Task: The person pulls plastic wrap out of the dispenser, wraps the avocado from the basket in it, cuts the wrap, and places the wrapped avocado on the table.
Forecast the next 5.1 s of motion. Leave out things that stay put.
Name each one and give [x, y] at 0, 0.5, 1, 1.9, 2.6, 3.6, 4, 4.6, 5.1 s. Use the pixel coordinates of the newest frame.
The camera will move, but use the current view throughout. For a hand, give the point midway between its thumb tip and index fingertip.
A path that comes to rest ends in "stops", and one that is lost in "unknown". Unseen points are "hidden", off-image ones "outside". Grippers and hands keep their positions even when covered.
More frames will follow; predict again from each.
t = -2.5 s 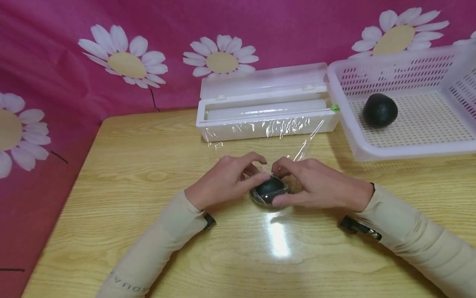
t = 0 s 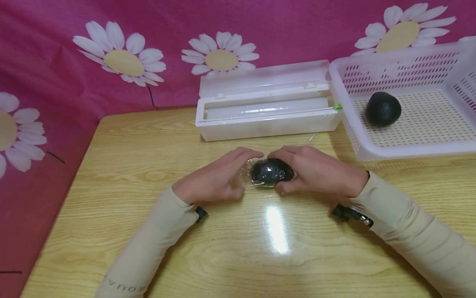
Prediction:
dark avocado: [271, 172] [271, 172] [271, 171] [271, 167] [270, 163] stops
left hand: [255, 171] [250, 171] [249, 174] [271, 167] [268, 161] [270, 155] [267, 153] [263, 154] [235, 137]
right hand: [274, 173] [273, 171] [274, 170] [274, 167] [296, 162] [278, 160] [279, 159] [278, 155] [280, 152]

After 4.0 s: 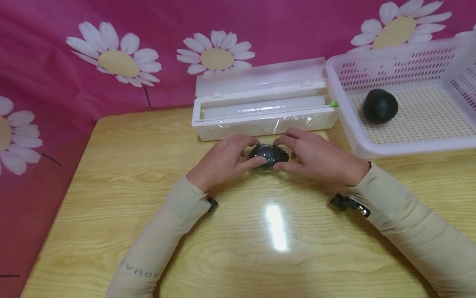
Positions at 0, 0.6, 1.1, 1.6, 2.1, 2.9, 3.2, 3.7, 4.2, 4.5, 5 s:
green slide cutter: [334, 104] [334, 104] [334, 104] [334, 104] hidden hidden hidden hidden hidden hidden [312, 107]
left hand: [264, 152] [260, 153] [231, 136] [206, 118] [207, 119] [206, 127] stops
right hand: [276, 158] [275, 154] [277, 151] [293, 140] [318, 118] [328, 108] [328, 104] [325, 105] [321, 112] [320, 111] [316, 112]

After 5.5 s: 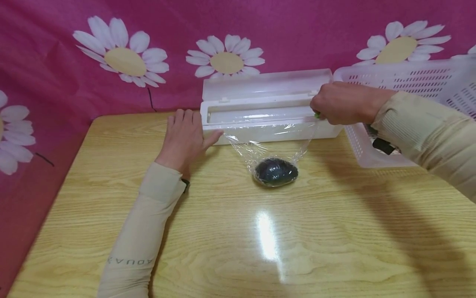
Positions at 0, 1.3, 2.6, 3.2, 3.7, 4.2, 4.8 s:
green slide cutter: [317, 114] [307, 115] [292, 117] [288, 118] [283, 118] [278, 119] [269, 119]
right hand: [320, 120] [309, 121] [296, 123] [291, 123] [287, 123] [281, 123] [272, 123]

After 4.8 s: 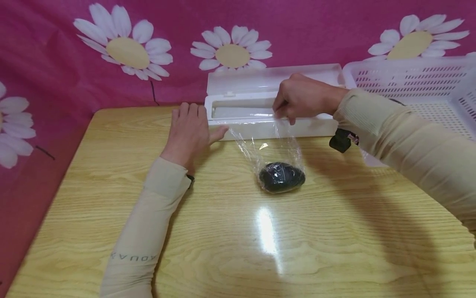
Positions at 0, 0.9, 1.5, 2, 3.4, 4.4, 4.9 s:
green slide cutter: [277, 116] [262, 117] [256, 118] [250, 118] [233, 119] [224, 119] [223, 119]
right hand: [279, 120] [262, 120] [256, 120] [250, 121] [233, 123] [225, 122] [221, 120]

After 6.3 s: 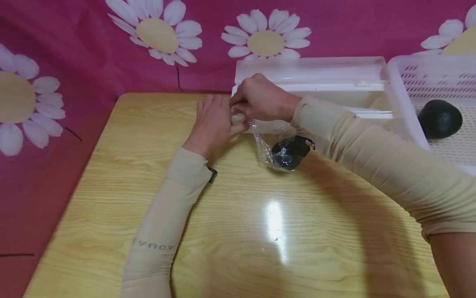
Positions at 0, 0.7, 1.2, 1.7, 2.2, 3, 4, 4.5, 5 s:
dark avocado: [287, 154] [287, 154] [287, 154] [287, 154] [287, 154] [303, 160] [309, 168] [309, 165] [308, 159]
clear plastic wrap sheet: [271, 147] [271, 147] [283, 155] [291, 159] [305, 165] [317, 156] [327, 155] [328, 155] [331, 157]
left hand: [245, 114] [243, 117] [244, 119] [248, 121] [249, 122] [302, 156] [282, 134] [302, 161] [303, 158]
right hand: [235, 113] [237, 108] [256, 128] [272, 129] [278, 134] [314, 138] [342, 138] [337, 139] [351, 146]

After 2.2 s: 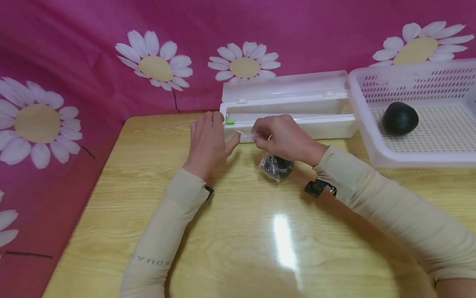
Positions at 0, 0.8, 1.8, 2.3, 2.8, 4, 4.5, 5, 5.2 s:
dark avocado: [278, 163] [281, 161] [287, 167] [287, 165] [286, 160] stops
clear plastic wrap sheet: [271, 159] [279, 152] [285, 152] [287, 152] [290, 153] [290, 162] [291, 161] [285, 163] [287, 162]
left hand: [234, 131] [280, 157] [261, 139] [280, 161] [281, 159] [280, 162] [278, 162] unknown
right hand: [257, 140] [289, 141] [313, 140] [308, 140] [318, 145] [310, 155] [288, 151] stops

